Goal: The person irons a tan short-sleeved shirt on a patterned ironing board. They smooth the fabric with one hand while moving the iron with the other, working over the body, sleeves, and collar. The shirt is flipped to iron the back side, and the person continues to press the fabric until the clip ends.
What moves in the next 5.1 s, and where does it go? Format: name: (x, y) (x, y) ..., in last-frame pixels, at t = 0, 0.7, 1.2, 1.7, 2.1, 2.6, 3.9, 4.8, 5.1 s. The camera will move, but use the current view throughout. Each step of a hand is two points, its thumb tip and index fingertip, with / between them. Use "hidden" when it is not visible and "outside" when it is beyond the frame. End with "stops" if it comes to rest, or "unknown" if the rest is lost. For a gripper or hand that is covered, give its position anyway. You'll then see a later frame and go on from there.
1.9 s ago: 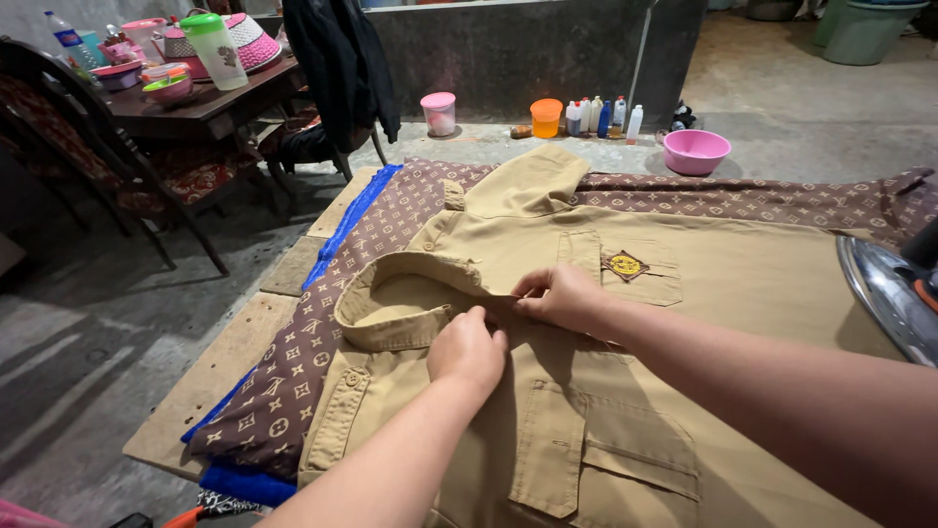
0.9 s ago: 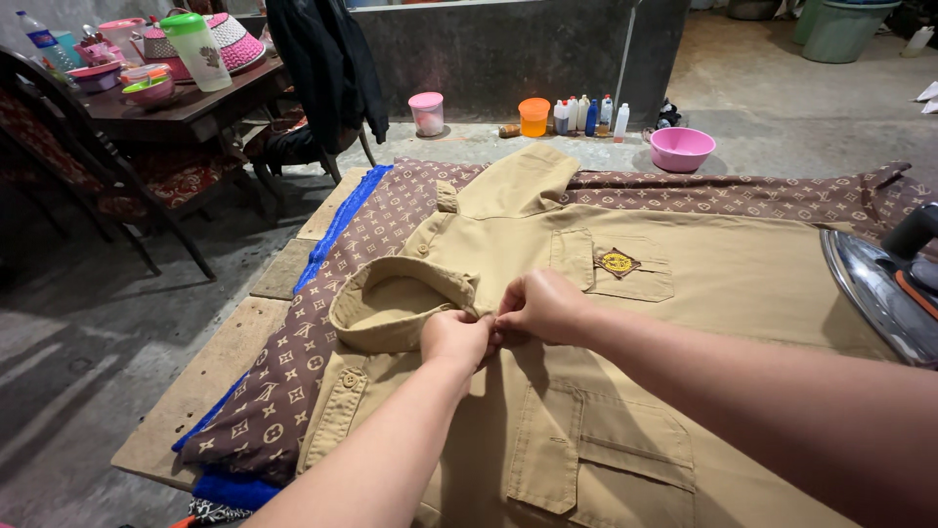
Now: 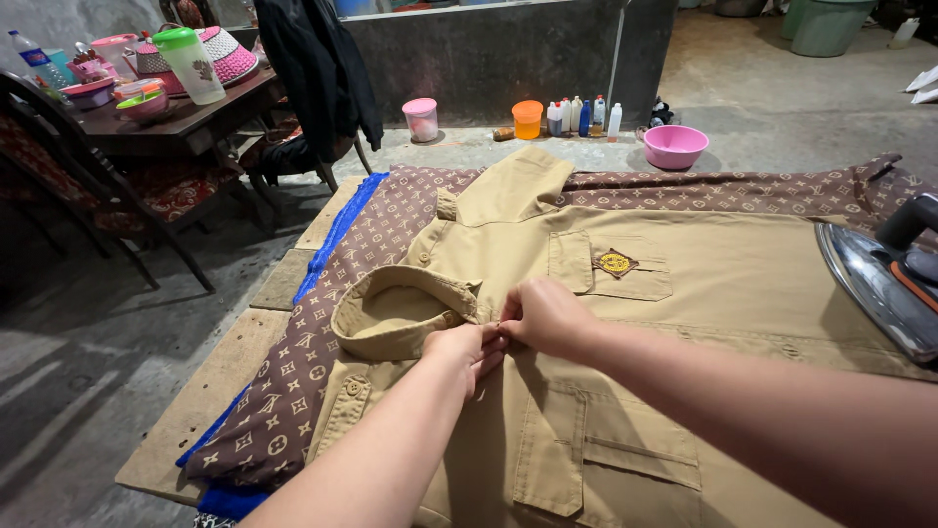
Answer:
tan short-sleeved shirt: (623, 389) (613, 378) (615, 332) (635, 350) (633, 357) (646, 356) (643, 352) (656, 352) (624, 357)
gray and orange clothes iron: (891, 279) (891, 279) (891, 279) (891, 279) (891, 279) (891, 279) (891, 279) (911, 284) (921, 295)
left hand: (490, 329)/(494, 329) (495, 327)/(488, 336) (704, 387)/(697, 384) (766, 355)/(763, 357) (755, 360)/(753, 360) (786, 350)/(780, 350) (776, 338)/(763, 347) (628, 338)/(615, 325) (403, 343)/(357, 318)
right hand: (506, 327)/(510, 324) (508, 329)/(507, 313) (776, 352)/(761, 327) (790, 341)/(783, 332) (804, 351)/(799, 343) (809, 347)/(801, 342) (792, 344)/(798, 347) (916, 271)/outside outside

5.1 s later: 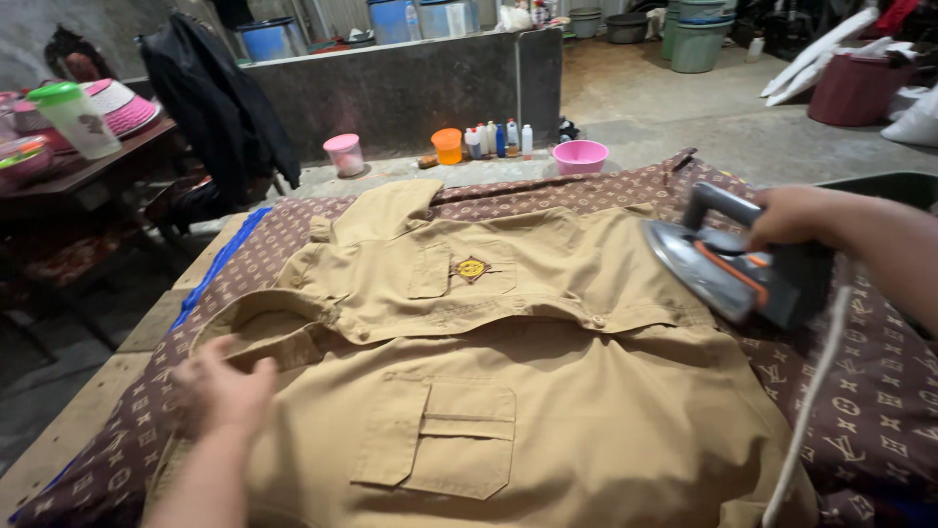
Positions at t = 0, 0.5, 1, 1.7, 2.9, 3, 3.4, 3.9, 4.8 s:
tan short-sleeved shirt: (491, 349) (492, 344) (478, 352) (459, 350) (471, 347) (471, 348) (472, 352) (489, 351) (504, 418)
gray and orange clothes iron: (733, 261) (776, 269) (739, 251) stops
left hand: (272, 365)/(224, 347) (241, 399)/(216, 411) (213, 405)/(203, 410) (182, 419)/(221, 427) (230, 381)/(299, 350) (199, 391)/(293, 350) (215, 395)/(287, 358) (250, 346)/(288, 336) (298, 313)/(308, 321)
right hand: (750, 250)/(760, 224) (759, 223)/(786, 187) (687, 310)/(682, 294) (702, 338)/(702, 325) (717, 332)/(697, 308) (718, 327)/(703, 304) (721, 302)/(715, 285) (762, 303)/(745, 282) (728, 314)/(716, 302)

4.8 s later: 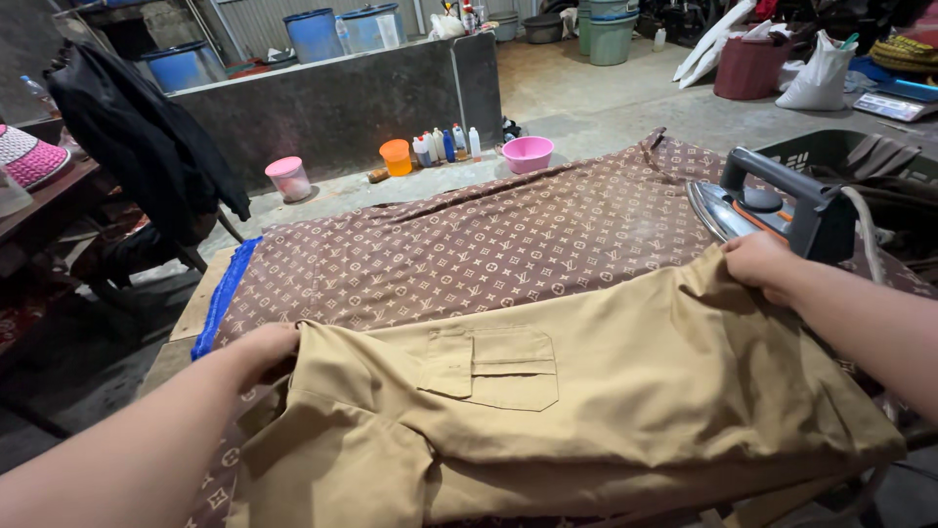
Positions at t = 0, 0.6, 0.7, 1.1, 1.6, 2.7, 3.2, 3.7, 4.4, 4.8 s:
tan short-sleeved shirt: (542, 403) (532, 394) (534, 397) (531, 401) (516, 347) (528, 329) (519, 356) (510, 362) (516, 347) (517, 340)
left hand: (315, 340)/(325, 346) (310, 434)/(280, 417) (316, 465)/(287, 438) (265, 342)/(272, 373) (263, 345)/(218, 337) (259, 397)/(275, 379) (193, 427)/(197, 434) (187, 485)/(180, 492) (337, 253)/(307, 261) (326, 244)/(315, 249)
right hand: (723, 269)/(709, 261) (746, 362)/(789, 348) (757, 387)/(807, 374) (737, 250)/(739, 278) (709, 279)/(738, 263) (769, 333)/(773, 342) (782, 372)/(789, 359) (768, 349)/(776, 307) (605, 197)/(630, 199) (613, 182)/(630, 168)

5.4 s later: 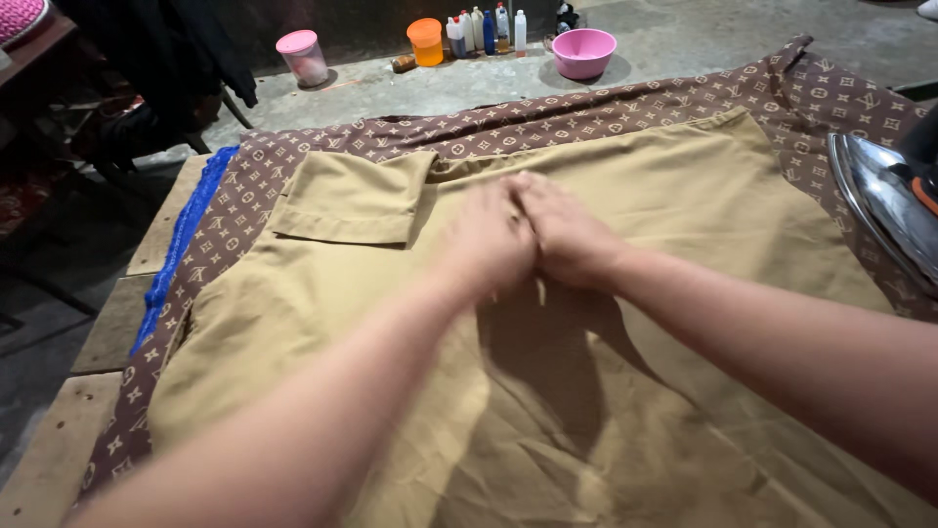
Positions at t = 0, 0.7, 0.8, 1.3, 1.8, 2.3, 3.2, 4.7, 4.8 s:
tan short-sleeved shirt: (528, 337) (528, 337) (528, 337) (528, 337) (528, 337) (545, 372) (572, 419) (511, 408) (510, 408)
gray and orange clothes iron: (897, 198) (897, 198) (897, 198) (897, 198) outside (861, 260) outside hidden outside
left hand: (494, 216)/(485, 181) (490, 306)/(463, 259) (426, 316)/(395, 276) (535, 422)/(494, 346) (248, 507)/(135, 487) outside outside outside outside
right hand: (531, 216)/(524, 182) (555, 308)/(557, 259) (639, 289)/(651, 239) (658, 444)/(666, 360) (831, 211)/(858, 160) (719, 220)/(741, 203) outside/(309, 527) outside outside

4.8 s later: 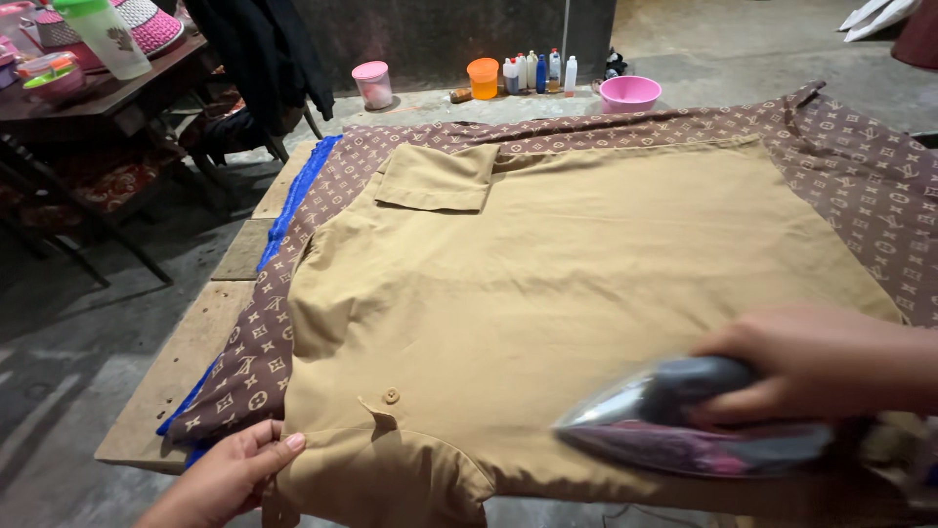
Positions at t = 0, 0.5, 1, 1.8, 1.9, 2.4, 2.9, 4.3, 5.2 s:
tan short-sleeved shirt: (557, 301) (580, 270) (580, 270) (580, 270) (576, 225) (541, 345) (545, 360) (530, 353) (529, 348)
gray and orange clothes iron: (703, 425) (622, 417) (896, 415) (568, 348) (505, 327) (433, 302) (389, 317) (363, 284) (362, 310)
left hand: (304, 439)/(305, 446) (336, 313)/(328, 313) (617, 362)/(599, 301) (336, 286)/(290, 266) (288, 269)/(264, 279) (313, 264)/(321, 271) (317, 237)/(324, 236) (325, 245)/(327, 240) (324, 245)/(327, 240)
right hand: (705, 423)/(685, 378) (614, 412)/(620, 377) (892, 360)/(908, 368) (514, 301)/(539, 303) (467, 262)/(497, 289) (403, 219)/(412, 248) (354, 229)/(366, 265) (333, 196)/(340, 229) (322, 217)/(335, 254)

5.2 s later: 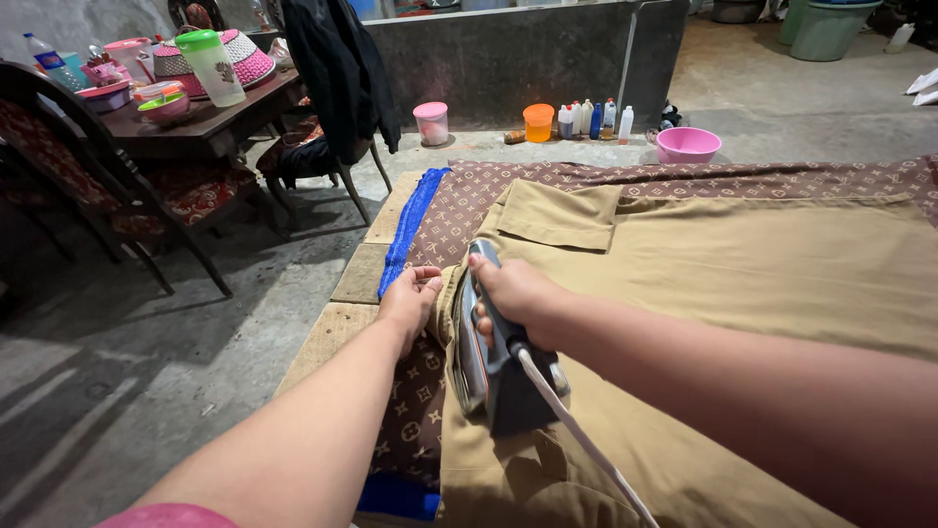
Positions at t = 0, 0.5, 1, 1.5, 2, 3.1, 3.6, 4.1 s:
tan short-sleeved shirt: (689, 411) (686, 415) (701, 379) (696, 369) (697, 370) (684, 352) (674, 353) (674, 353)
gray and orange clothes iron: (501, 352) (502, 354) (586, 361) (584, 325) (606, 320) (877, 500) (788, 462) (813, 351)
left hand: (440, 280)/(440, 275) (437, 280)/(438, 275) (437, 277)/(438, 272) (432, 278)/(434, 273) (430, 278)/(433, 273) (431, 279)/(429, 276) (536, 331)/(515, 293) (521, 328)/(498, 293)
right hand: (473, 254)/(479, 293) (471, 259)/(479, 294) (538, 273)/(556, 310) (550, 242)/(570, 287) (572, 242)/(593, 288) (863, 466)/(882, 471) (746, 413)/(756, 399) (765, 283)/(807, 284)

